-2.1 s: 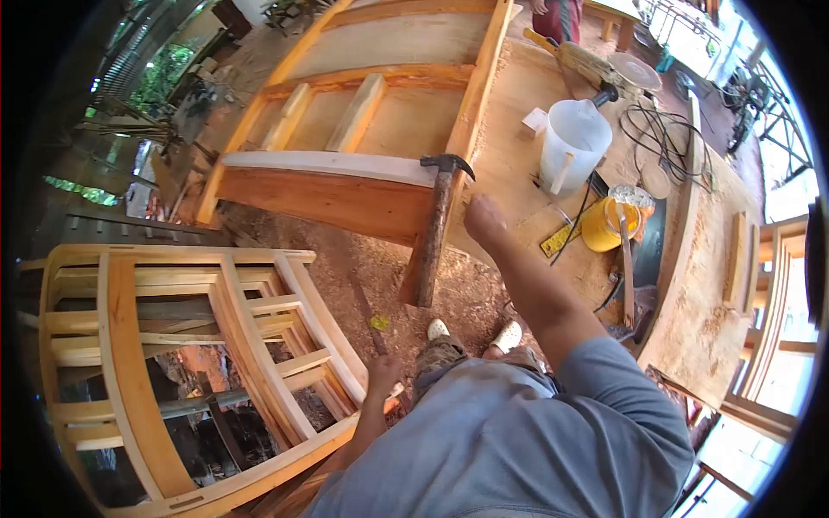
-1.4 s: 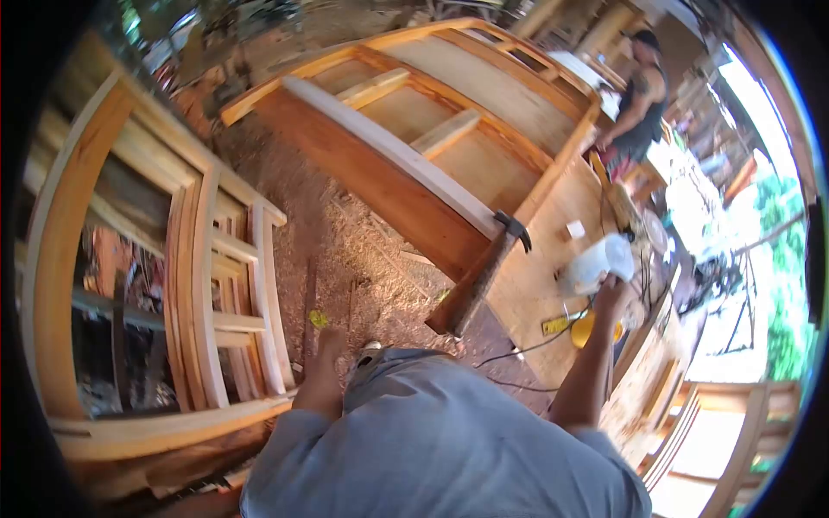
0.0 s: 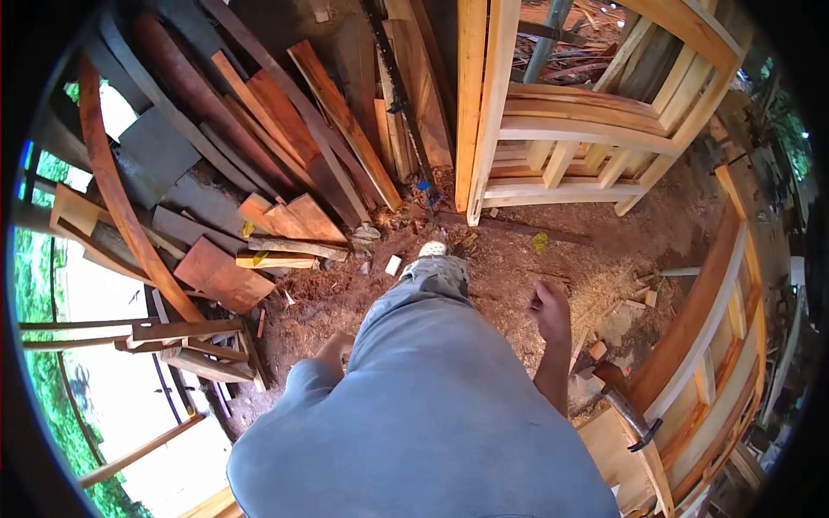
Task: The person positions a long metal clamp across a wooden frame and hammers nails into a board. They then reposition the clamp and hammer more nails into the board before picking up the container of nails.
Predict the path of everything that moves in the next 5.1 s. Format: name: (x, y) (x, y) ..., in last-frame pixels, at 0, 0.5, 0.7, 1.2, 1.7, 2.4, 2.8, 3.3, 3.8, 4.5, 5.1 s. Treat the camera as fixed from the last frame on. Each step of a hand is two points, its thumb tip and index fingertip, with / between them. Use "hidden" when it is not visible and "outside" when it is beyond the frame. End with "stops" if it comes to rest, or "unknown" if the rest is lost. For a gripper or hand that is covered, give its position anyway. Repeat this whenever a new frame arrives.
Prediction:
long black metal bar clamp: (385, 58) (385, 58) (385, 58) outside (411, 37) (723, 129) (708, 133) (744, 185) (747, 260) (739, 354) (720, 390)
left hand: (352, 343)/(351, 344) (387, 96)/(379, 96) (370, 3)/(365, 12) outside/(364, 13) (368, 53)/(387, 54) (618, 90)/(614, 122) (735, 143)/(731, 174) (779, 183)/(776, 206) (777, 248)/(768, 255) (760, 361)/(756, 355) (743, 399)/(745, 396)
right hand: (543, 278)/(539, 288) (519, 355)/(516, 359) (500, 365)/(495, 368) (484, 362)/(479, 366) (489, 323)/(488, 327) (598, 259)/(593, 259) (599, 245)/(604, 244) (641, 261)/(640, 264) (618, 271)/(608, 276) (676, 247)/(667, 243) (736, 309)/(729, 309)

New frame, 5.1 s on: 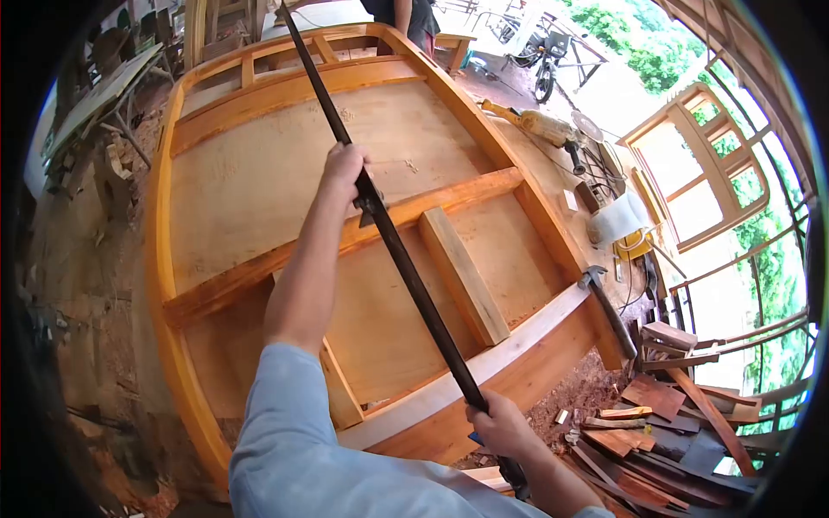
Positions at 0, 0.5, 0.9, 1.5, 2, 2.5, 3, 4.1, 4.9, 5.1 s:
long black metal bar clamp: (370, 201) (345, 192) (349, 197) (370, 231) (385, 272) (399, 297) (389, 289) (392, 285) (389, 279) (393, 288)
left hand: (367, 150)/(359, 150) (340, 142)/(334, 145) (346, 146)/(343, 155) (360, 176)/(359, 181) (352, 270)/(341, 268) (390, 396)/(379, 387) (456, 371)/(435, 379) (453, 371)/(431, 382) (504, 456)/(504, 450) (504, 456)/(503, 451)
right hand: (469, 404)/(472, 403) (430, 358)/(432, 360) (430, 354)/(431, 353) (536, 423)/(541, 411) (498, 463)/(489, 458) (494, 459)/(478, 461) (494, 460)/(480, 463) (492, 454)/(481, 451) stops

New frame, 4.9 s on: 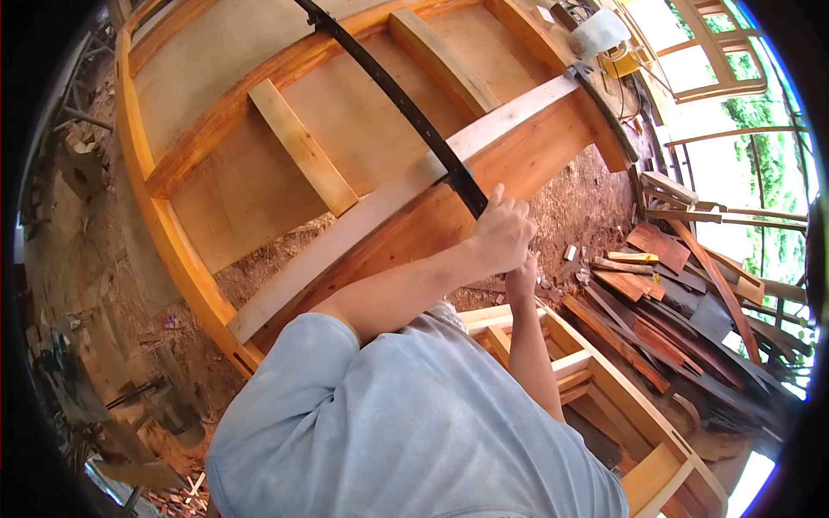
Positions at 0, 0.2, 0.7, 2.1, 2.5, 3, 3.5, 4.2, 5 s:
long black metal bar clamp: (363, 58) (368, 63) (379, 49) (379, 52) (392, 55) (381, 59) (375, 56) (386, 59) (360, 53)
left hand: (521, 233)/(520, 228) (521, 234)/(518, 231) (519, 230)/(514, 231) (536, 235)/(535, 235) (537, 238)/(533, 238) (534, 236)/(531, 236) (534, 233)/(530, 236) (536, 234)/(532, 236) (525, 233)/(522, 232)
right hand: (512, 237)/(502, 246) (511, 239)/(501, 245) (503, 242)/(492, 244) (540, 283)/(547, 269) (557, 245)/(558, 238) (538, 239)/(530, 234) (492, 278)/(480, 287) (547, 221)/(534, 217) (507, 269)/(514, 247)

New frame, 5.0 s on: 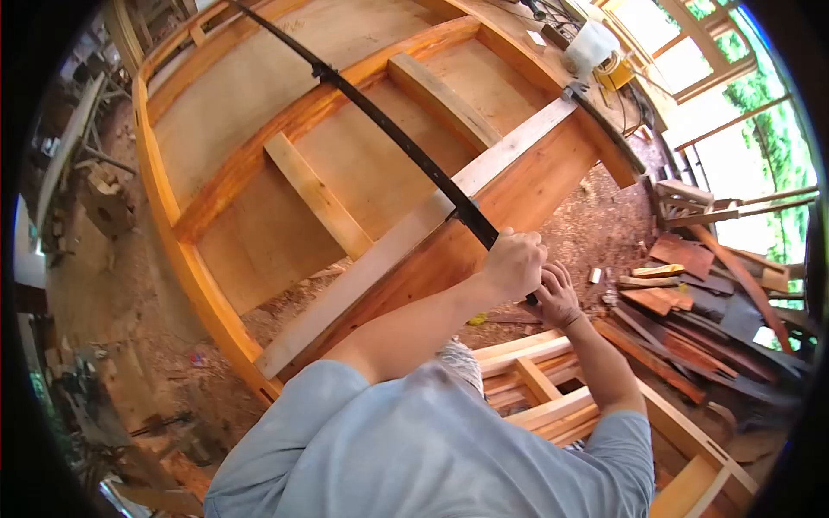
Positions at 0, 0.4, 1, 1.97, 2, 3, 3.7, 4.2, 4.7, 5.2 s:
long black metal bar clamp: (361, 102) (376, 101) (356, 94) (364, 104) (365, 104) (370, 112) (414, 104) (379, 107) (373, 103) (383, 110)
left hand: (535, 261)/(532, 261) (531, 262)/(527, 261) (534, 262)/(530, 260) (536, 253)/(538, 247) (536, 253)/(538, 246) (536, 252)/(534, 248) (536, 238)/(521, 242) (489, 235)/(470, 238) (471, 234)/(459, 242) (469, 227)/(469, 241)
right hand: (524, 299)/(528, 276) (521, 282)/(530, 275) (523, 289)/(522, 277) (535, 285)/(514, 291) (535, 284)/(513, 292) (513, 313)/(518, 304) (534, 331)/(533, 331) (613, 209)/(605, 219) (601, 141)/(604, 128) (604, 144)/(601, 132)

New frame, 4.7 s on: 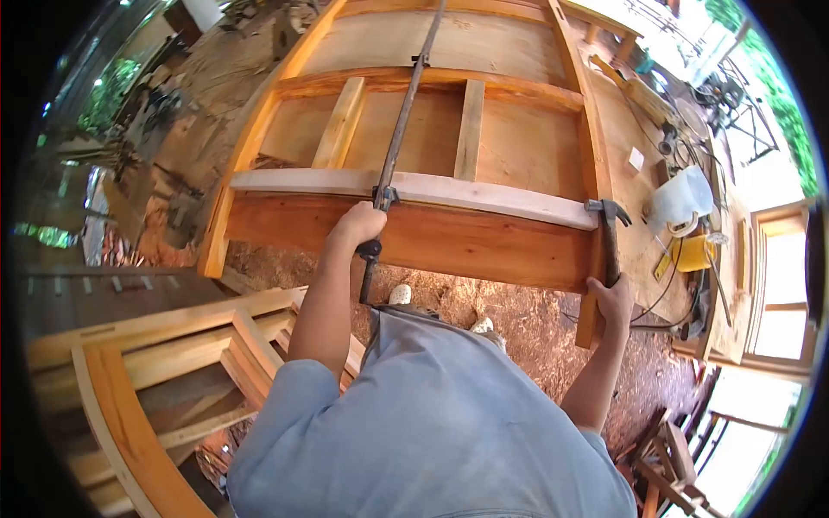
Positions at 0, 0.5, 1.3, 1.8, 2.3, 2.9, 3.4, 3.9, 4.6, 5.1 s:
left hand: (380, 217)/(376, 221) (385, 213)/(379, 224) (380, 225)/(374, 236) (375, 219)/(357, 226) (376, 226)/(360, 236) (380, 235)/(368, 237) (368, 212)/(361, 216) (367, 177)/(363, 181) (286, 161)/(287, 177) (329, 171)/(315, 167)
right hand: (594, 279)/(615, 275) (593, 282)/(608, 277) (594, 294)/(604, 289) (586, 272)/(601, 270) (585, 266)/(610, 259) (592, 278)/(615, 270) (588, 270)/(609, 262) (587, 266)/(606, 261) (594, 277)/(612, 267) (591, 262)/(610, 256)

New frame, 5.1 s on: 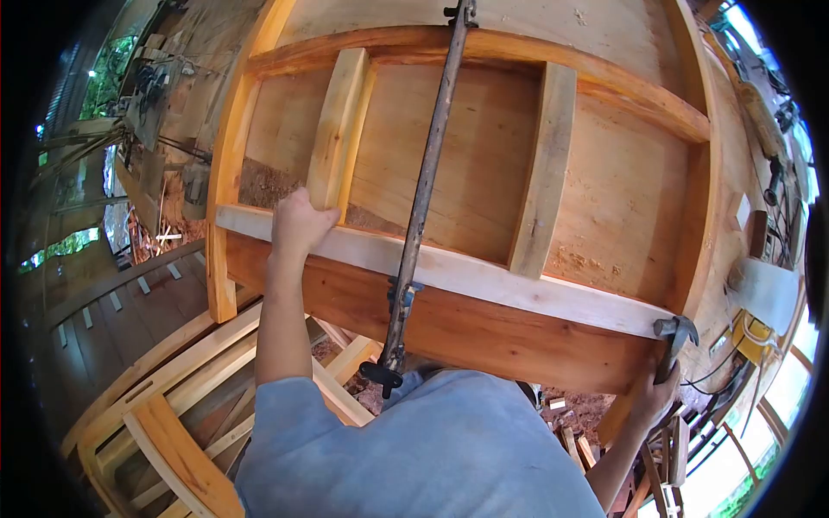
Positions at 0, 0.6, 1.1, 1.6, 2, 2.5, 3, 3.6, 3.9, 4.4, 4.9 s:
claw hammer with wooden handle: (665, 369) (665, 369) (665, 378) (663, 372) (715, 293) (602, 52) (587, 44) (636, 139) (638, 205) (605, 205) (604, 214)
left hand: (334, 210)/(314, 201) (426, 158)/(389, 128) (580, 93)/(561, 78) (571, 112)/(556, 96) (566, 149)/(553, 134) (567, 148)/(557, 135) (568, 148)/(558, 137) (572, 137)/(555, 117) (580, 121)/(558, 104) (568, 97)/(559, 94) (567, 97)/(556, 101)
right hand: (656, 358)/(677, 352) (660, 370)/(672, 366) (663, 372)/(675, 369) (660, 368)/(670, 366) (702, 286)/(711, 260) (570, 47)/(538, 21) (563, 44)/(518, 32) (617, 101)/(620, 98) (648, 151)/(640, 158) (618, 163)/(613, 167) (619, 171)/(610, 173)

